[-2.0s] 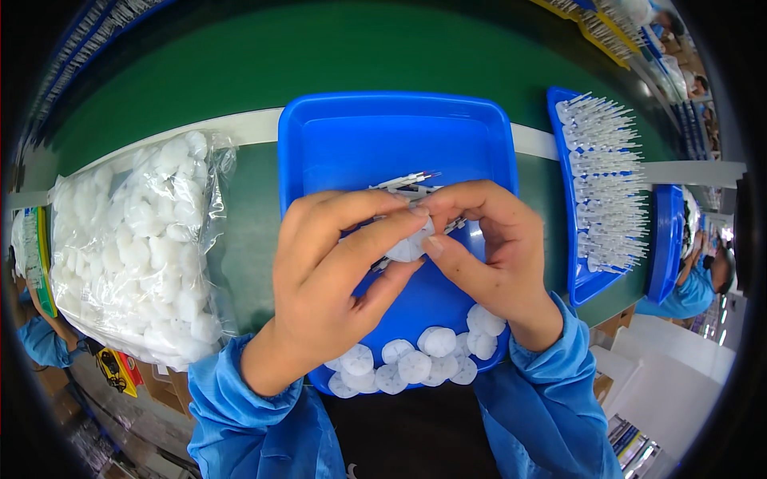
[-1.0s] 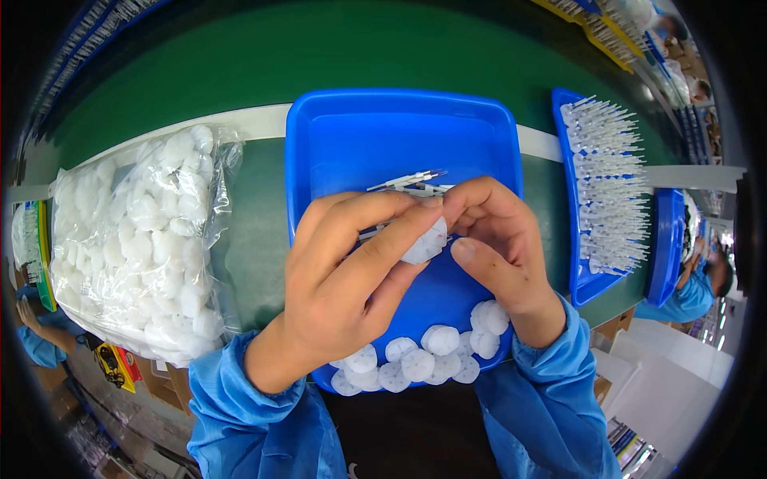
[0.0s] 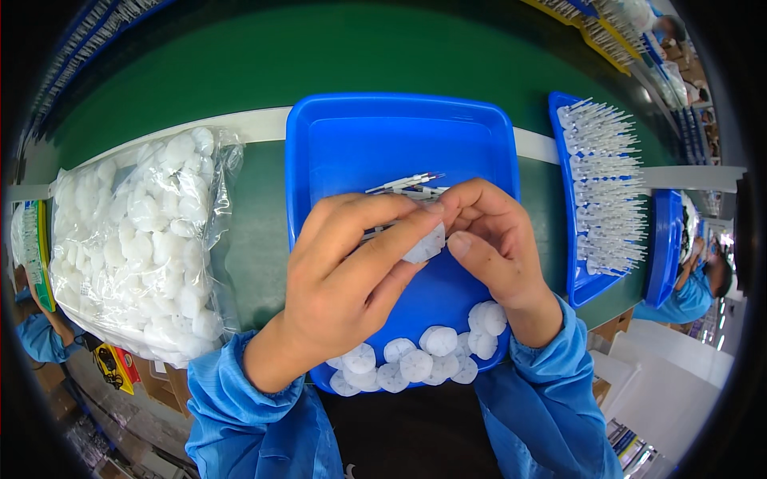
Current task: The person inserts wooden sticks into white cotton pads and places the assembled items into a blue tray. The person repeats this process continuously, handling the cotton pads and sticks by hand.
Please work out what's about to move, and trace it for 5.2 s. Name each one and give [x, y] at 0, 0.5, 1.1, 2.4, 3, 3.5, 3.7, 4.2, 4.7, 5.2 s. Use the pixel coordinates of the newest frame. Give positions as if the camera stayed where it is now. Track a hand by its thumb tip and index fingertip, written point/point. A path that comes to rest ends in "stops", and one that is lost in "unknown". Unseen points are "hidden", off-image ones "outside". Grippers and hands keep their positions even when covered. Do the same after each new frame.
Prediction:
white perforated disc: [423, 241] [426, 243] [429, 242] [391, 216] [377, 205] [395, 217] [392, 225] [408, 234] [416, 241] [419, 239]
thin white stick: hidden hidden hidden [443, 224] [417, 218] [415, 212] [410, 217] hidden hidden hidden
left hand: [405, 261]/[430, 215] [406, 264]/[435, 209] [409, 263]/[439, 213] [382, 233]/[394, 189] [369, 224]/[383, 184] [381, 235]/[398, 198] [385, 248]/[395, 206] [404, 254]/[416, 204] [402, 259]/[427, 213] [402, 258]/[434, 208]
right hand: [443, 247]/[440, 214] [439, 262]/[440, 220] [440, 256]/[444, 223] [433, 230]/[435, 213] [423, 235]/[425, 216] [417, 225]/[427, 216] [413, 228]/[423, 216] [426, 246]/[427, 206] [425, 251]/[428, 211] [439, 254]/[434, 218]

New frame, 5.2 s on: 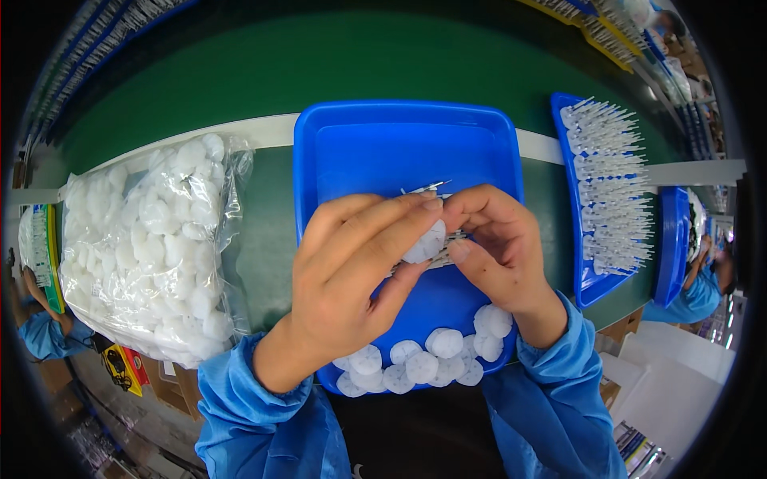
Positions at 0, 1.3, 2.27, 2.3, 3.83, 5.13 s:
white perforated disc: [423, 241] [371, 219] [392, 208] [391, 207] [414, 236] [419, 242]
left hand: [407, 259]/[436, 210] [373, 222]/[373, 180] [382, 228]/[401, 186] [382, 229]/[400, 186] [415, 258]/[426, 208] [412, 262]/[433, 215]
right hand: [442, 255]/[437, 220] [428, 194]/[412, 177] [433, 236]/[434, 219] [431, 237]/[432, 220] [432, 244]/[434, 208] [434, 262]/[436, 220]

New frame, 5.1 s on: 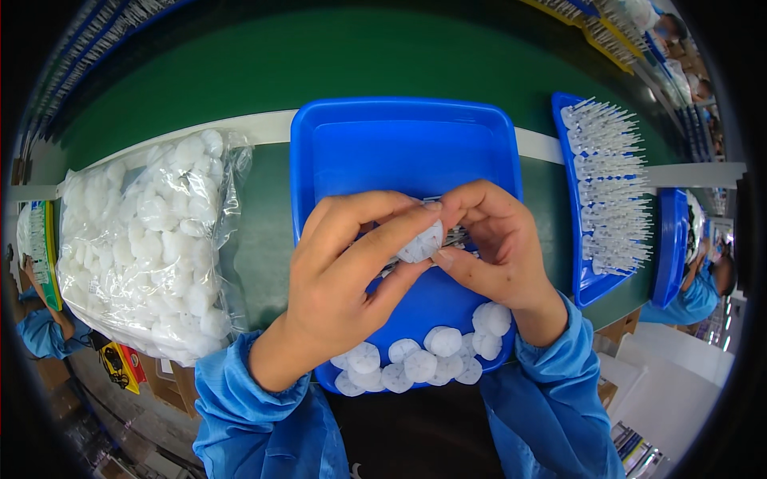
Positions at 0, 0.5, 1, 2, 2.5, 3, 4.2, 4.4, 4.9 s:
white perforated disc: [419, 239] [407, 230] [393, 220] [395, 207] [380, 199] [390, 203] [394, 201] [399, 204] [406, 218]
thin white stick: hidden hidden hidden [447, 225] [431, 224] [429, 224] [428, 224] [430, 220] [428, 216]
left hand: [413, 260]/[434, 212] [405, 259]/[424, 211] [370, 233]/[408, 188] [379, 227]/[398, 181] [365, 218]/[387, 174] [370, 217]/[398, 181] [374, 218]/[395, 186] [377, 221]/[401, 192] [387, 240]/[411, 203]
right hand: [435, 260]/[437, 217] [477, 204]/[472, 208] [444, 226]/[442, 208] [442, 233]/[442, 216] [436, 238]/[433, 219] [437, 236]/[433, 219] [432, 236]/[431, 218] [433, 235]/[433, 216] [430, 230]/[441, 219]

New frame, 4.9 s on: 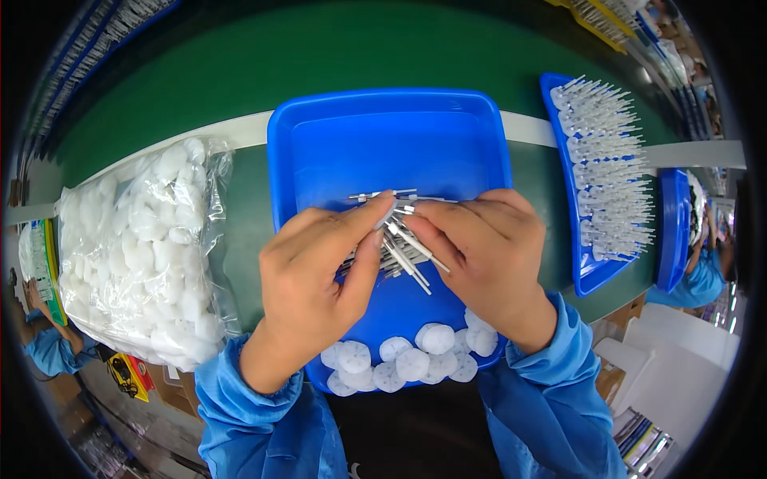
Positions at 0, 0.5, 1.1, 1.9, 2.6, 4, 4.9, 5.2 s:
white perforated disc: [386, 213] [380, 219] [387, 222] [404, 237] [382, 275] [419, 284] [387, 292] [498, 275]
thin white stick: [410, 210] [404, 214] [423, 217] hidden hidden hidden hidden hidden
left hand: [368, 237]/[388, 198] [369, 240]/[382, 201] [382, 250]/[375, 194] [379, 254]/[405, 212] [360, 289]/[363, 223] [400, 299]/[405, 291] [379, 310]/[384, 299] [349, 302]/[363, 280]
right hand: [414, 224]/[423, 212] [418, 238]/[420, 217] [427, 222]/[429, 198] [411, 243]/[417, 216] [426, 294]/[428, 278] [451, 292]/[440, 284] [433, 303]/[426, 294] [538, 293]/[550, 282]

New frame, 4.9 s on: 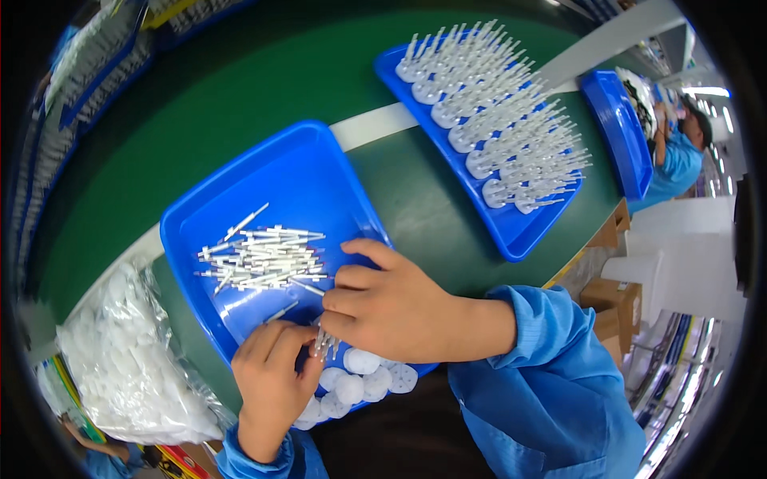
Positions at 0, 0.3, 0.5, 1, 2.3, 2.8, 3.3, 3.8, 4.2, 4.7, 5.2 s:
white perforated disc: [325, 326] [416, 275] [506, 227] [493, 216] hidden hidden hidden hidden hidden hidden hidden
blue tray of assembled pieces: [485, 132] [485, 132] [485, 132] [485, 132] outside outside outside outside outside stops
stack of empty blue trays: [633, 134] [633, 134] [633, 134] [633, 134] [633, 134] [633, 134] [633, 134] [633, 134] [633, 134] [605, 137] [584, 147]
left hand: [313, 348]/[310, 337] [283, 350]/[282, 328] [284, 334]/[283, 307] [297, 316]/[301, 298] [323, 310]/[326, 300] [324, 322]/[326, 307] [326, 323]/[326, 307] [322, 326]/[322, 308] [307, 318]/[311, 306] [298, 297]/[301, 286] [301, 299]/[304, 289]
right hand: [350, 328]/[340, 322] [452, 283]/[455, 270] [524, 242]/[528, 231] [554, 233]/[550, 227] outside outside outside outside [462, 47]/[462, 46] [618, 169]/[617, 169] [598, 182]/[600, 177]

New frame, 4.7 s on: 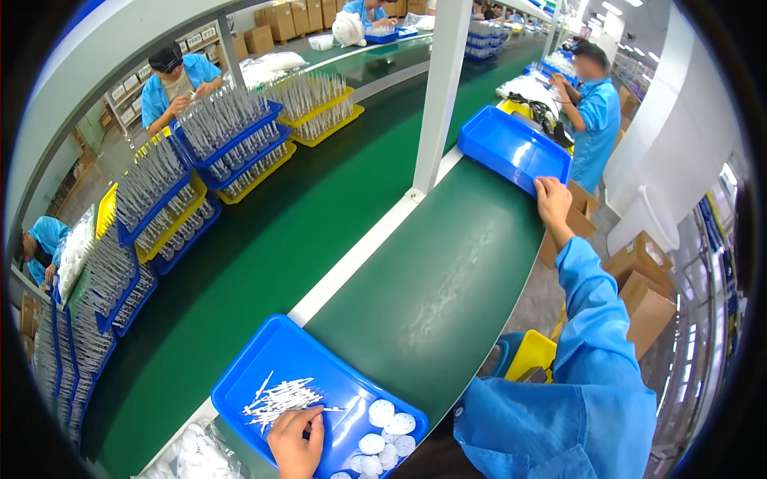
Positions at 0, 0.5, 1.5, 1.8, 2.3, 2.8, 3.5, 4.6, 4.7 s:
thin white stick: [332, 410] [332, 410] [332, 410] [332, 410] [314, 410] [335, 379] [287, 402] stops
empty blue tray: [515, 148] [499, 169] [460, 257] [404, 285] [330, 317] stops
stack of empty blue trays: [509, 166] [490, 196] [515, 171] stops
left hand: [318, 418]/[317, 411] [322, 419]/[320, 412] [328, 422]/[328, 415] [325, 438]/[316, 432] [313, 435]/[306, 425] [395, 420]/[388, 401] [295, 414]/[272, 396] [299, 419]/[277, 399] [300, 420]/[277, 400]
right hand: [537, 181]/[537, 180] [519, 212]/[520, 206] [462, 325]/[463, 306] [429, 349]/[423, 329] [349, 398]/[328, 396] [340, 382]/[337, 372] [309, 400]/[293, 393] [302, 402]/[294, 394] [301, 402]/[292, 395]

